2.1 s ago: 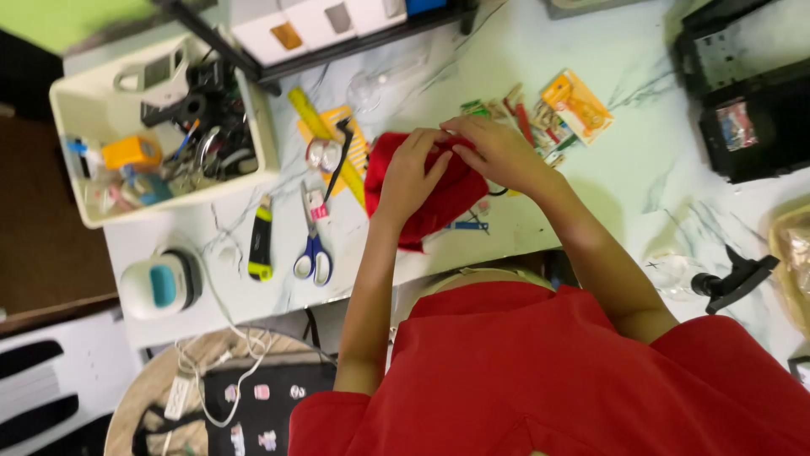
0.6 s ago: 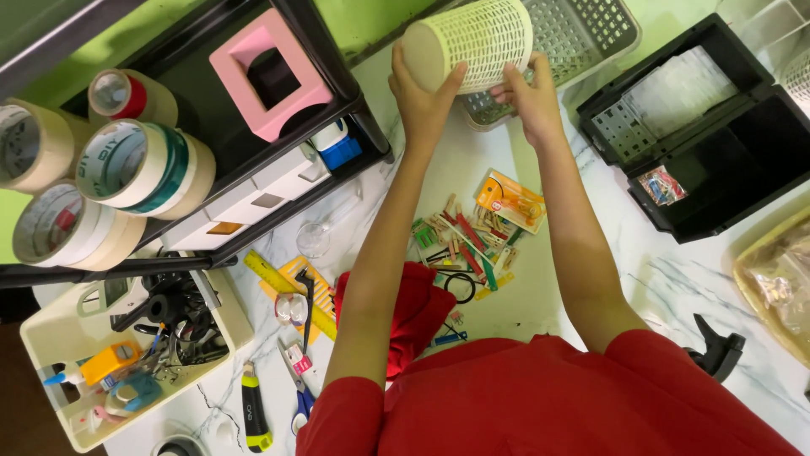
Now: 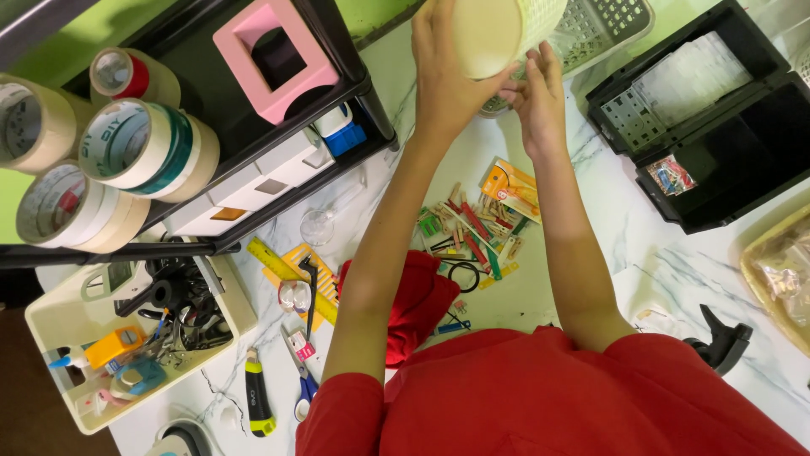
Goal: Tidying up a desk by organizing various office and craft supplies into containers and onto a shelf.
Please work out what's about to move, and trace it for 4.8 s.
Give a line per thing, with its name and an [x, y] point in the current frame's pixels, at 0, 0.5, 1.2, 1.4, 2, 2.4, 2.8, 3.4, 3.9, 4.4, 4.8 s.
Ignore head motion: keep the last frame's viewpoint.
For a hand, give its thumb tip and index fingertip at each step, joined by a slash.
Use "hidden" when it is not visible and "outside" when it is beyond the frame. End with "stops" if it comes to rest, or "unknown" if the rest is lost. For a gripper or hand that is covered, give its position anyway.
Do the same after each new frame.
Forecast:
red cloth: [408, 301] [408, 301] [367, 314] [373, 300] [359, 326] [378, 331] [389, 335] [354, 360] [344, 379] [350, 382] [341, 402]
round cream plastic basket: [504, 25] [444, 168] [214, 448] outside outside outside [293, 440] [263, 452] [259, 445] [259, 448] outside
left hand: [511, 63]/outside [445, 237]/[369, 181] [265, 444]/outside outside outside outside [296, 439]/[283, 444] [274, 438]/outside [270, 440]/outside [287, 440]/outside [276, 441]/outside
right hand: [534, 63]/[544, 41] [499, 172]/[485, 161] [342, 397]/[303, 379] [339, 387]/[331, 388] [296, 443]/[264, 453] [292, 434]/[263, 437] [283, 423]/[263, 419] [269, 421]/[252, 407] [271, 443]/[252, 435] [266, 429]/[254, 416] outside/[249, 455]

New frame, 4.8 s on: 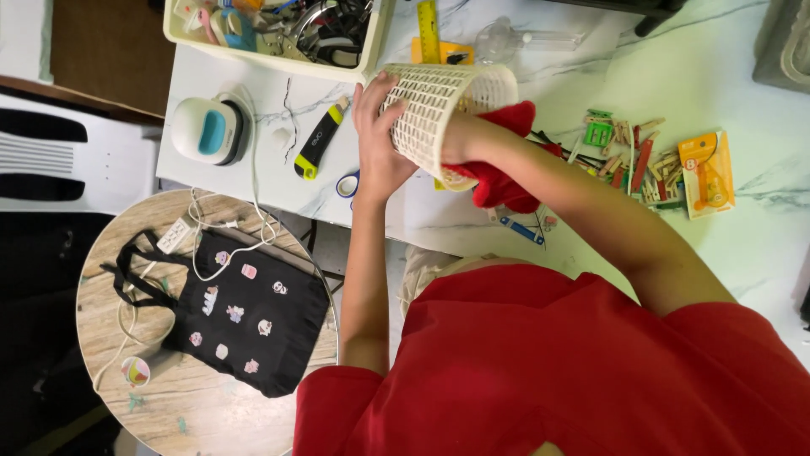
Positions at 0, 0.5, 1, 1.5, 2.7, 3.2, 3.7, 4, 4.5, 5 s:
red cloth: [501, 165] [499, 154] [459, 151] stops
round cream plastic basket: [445, 122] [407, 141] [257, 180] [241, 157] [222, 96] [222, 96] [222, 96] [242, 100] [252, 98] [259, 102]
black and yellow utility knife: [320, 139] [320, 139] [320, 139] [332, 139] [293, 120] [257, 85] [224, 81] [211, 76] [226, 75] [239, 78]
left hand: [441, 135]/[404, 102] [403, 154]/[389, 129] [308, 201]/[228, 202] [299, 187]/[263, 171] [283, 151]/[233, 110] [238, 111]/[211, 92] [208, 90]/[177, 64] [190, 99]/[190, 72] [205, 108]/[201, 77] [227, 100]/[210, 76]
right hand: [405, 143]/[391, 131] [412, 162]/[398, 154] [364, 174]/[347, 159] [345, 166]/[318, 151] [346, 119]/[353, 83] [295, 82]/[305, 47] [238, 85]/[220, 60] [228, 77]/[217, 57] [243, 74]/[228, 57] [256, 73]/[242, 60]

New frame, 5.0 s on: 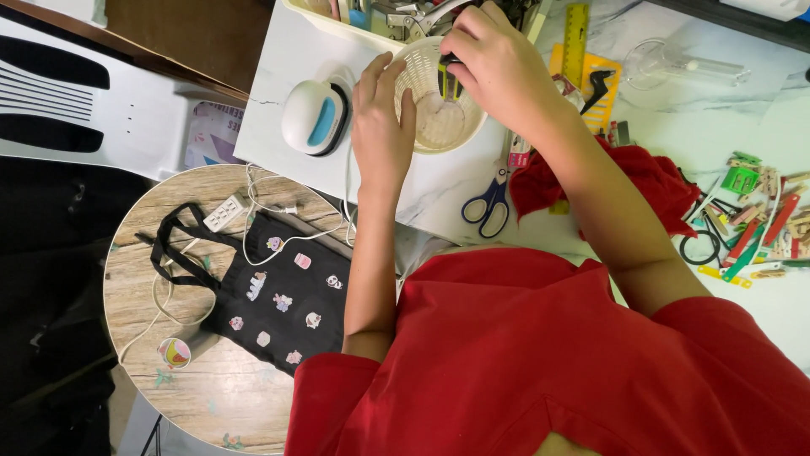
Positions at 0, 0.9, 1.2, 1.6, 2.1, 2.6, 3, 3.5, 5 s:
red cloth: [630, 185] [630, 185] [630, 185] [630, 185] [630, 185] [630, 185] [630, 185] [669, 203] [629, 47]
black and yellow utility knife: [449, 76] [474, 69] stops
blue-handled scissors: [492, 195] [502, 198] [502, 202] [514, 197] [520, 151] [464, 96] [464, 91] [540, 56] [540, 56]
silver metal punch pliers: [437, 15] [437, 15] [437, 15] [437, 15] [437, 15] [437, 15] [437, 15] [437, 15] outside
left hand: [407, 92]/[399, 63] [508, 181]/[507, 170] [487, 220]/[487, 195] [507, 196]/[506, 184] [540, 195]/[527, 91] [507, 120]/[448, 58] [505, 114]/[436, 40] [548, 135]/[554, 102] outside
right hand: [454, 70]/[452, 54] [525, 146]/[527, 138] [513, 220]/[495, 185] [527, 232]/[513, 188] [516, 208]/[519, 107] [503, 145]/[504, 96] [524, 146]/[528, 104] [565, 188]/[572, 166] [631, 0]/outside

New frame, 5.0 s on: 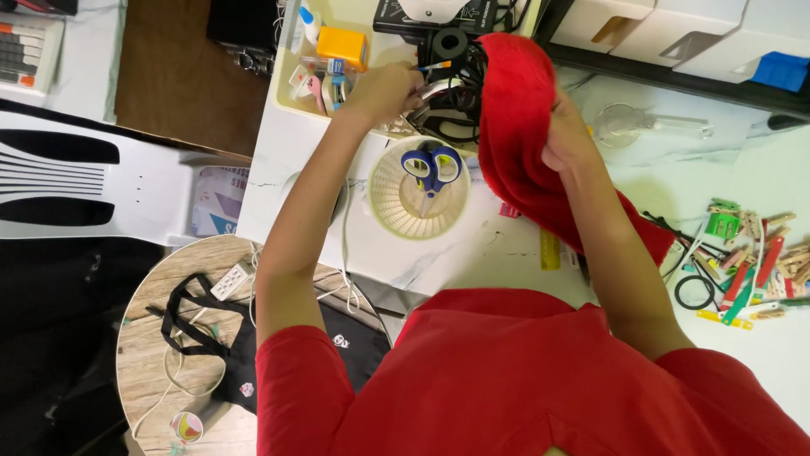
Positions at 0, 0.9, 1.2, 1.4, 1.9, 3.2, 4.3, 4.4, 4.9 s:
red cloth: [521, 139] [566, 122] [525, 128] [529, 124] [513, 102] [528, 121] [544, 121] [555, 137] [567, 132]
silver metal punch pliers: [424, 99] [428, 57] [437, 61] [446, 59] [450, 68] [465, 52] [471, 79] [454, 73] [467, 64]
left hand: [419, 101]/[415, 91] [409, 14]/[419, 20] [410, 11]/[432, 22] [415, 20]/[445, 28] [408, 25]/[445, 28] [449, 41]/outside [452, 41]/[492, 35] [423, 30]/[482, 12] [423, 26]/[510, 14]
right hand: [517, 101]/[525, 56] [488, 68]/[495, 57] [503, 2]/outside outside [492, 23]/[480, 12] [480, 93]/[465, 78] [496, 58]/[489, 46] [472, 105]/[462, 94] [476, 99]/[467, 89]

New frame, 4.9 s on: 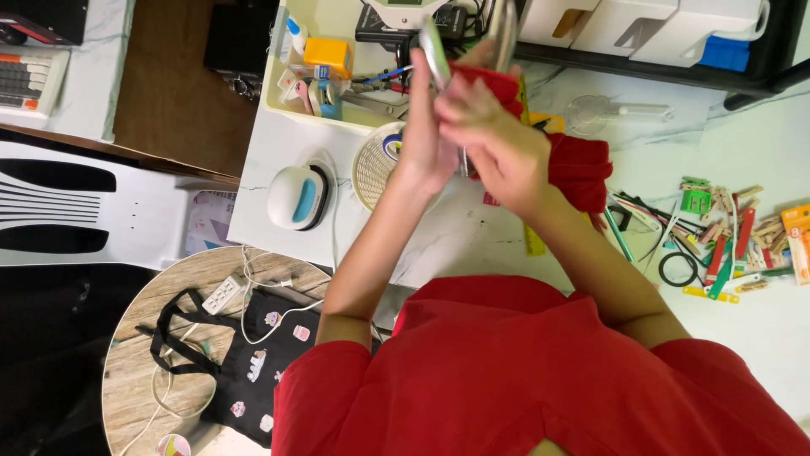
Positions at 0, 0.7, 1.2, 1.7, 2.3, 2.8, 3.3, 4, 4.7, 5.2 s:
red cloth: [551, 149] [519, 189] stops
silver metal punch pliers: [456, 89] [349, 120] [368, 167] [407, 182] [493, 195] outside hidden hidden hidden hidden
left hand: [413, 56]/[492, 43] [360, 170]/[300, 80] [416, 194]/[324, 127] [454, 234]/[356, 129] [465, 249]/[455, 123] [628, 136]/outside unknown
right hand: [467, 121]/[458, 112] [454, 146]/[442, 145] [421, 179]/[405, 147] [434, 223]/[413, 149] [499, 242]/[508, 175] [802, 126]/outside unknown

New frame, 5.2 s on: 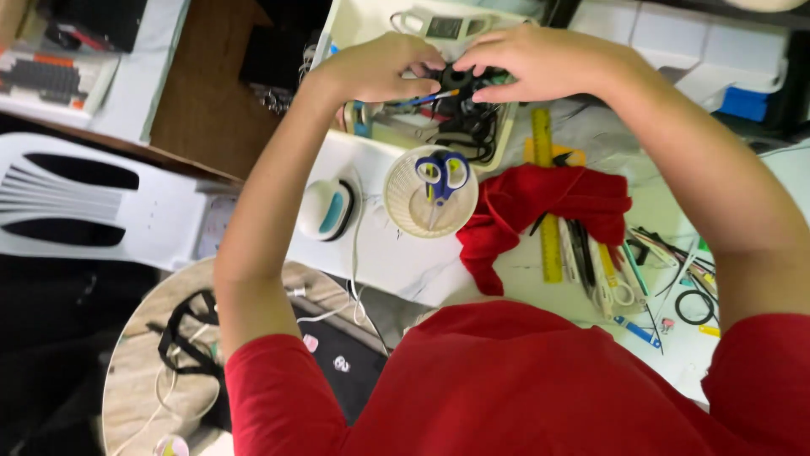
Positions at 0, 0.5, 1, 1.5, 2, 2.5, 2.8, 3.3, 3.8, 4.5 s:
thin blue and orange craft tool: [430, 98] [430, 98] [417, 96] [434, 89] [429, 86] [384, 170] [400, 183] stops
left hand: [438, 90]/[442, 65] [417, 114]/[416, 89] [407, 105]/[401, 99] [414, 105]/[417, 106] [420, 104]/[418, 88] [384, 172]/[381, 163] [401, 191]/[396, 176] [380, 148]/[376, 143] [377, 123]/[377, 117] [426, 147]/[423, 126]
right hand: [478, 101]/[461, 69] [454, 119]/[447, 93] [462, 117]/[446, 81] [436, 82]/[426, 78] [435, 73]/[424, 76] [417, 124]/[404, 111] [418, 130]/[410, 119] [435, 133]/[438, 131] [451, 123]/[432, 110] [466, 136]/[461, 115]

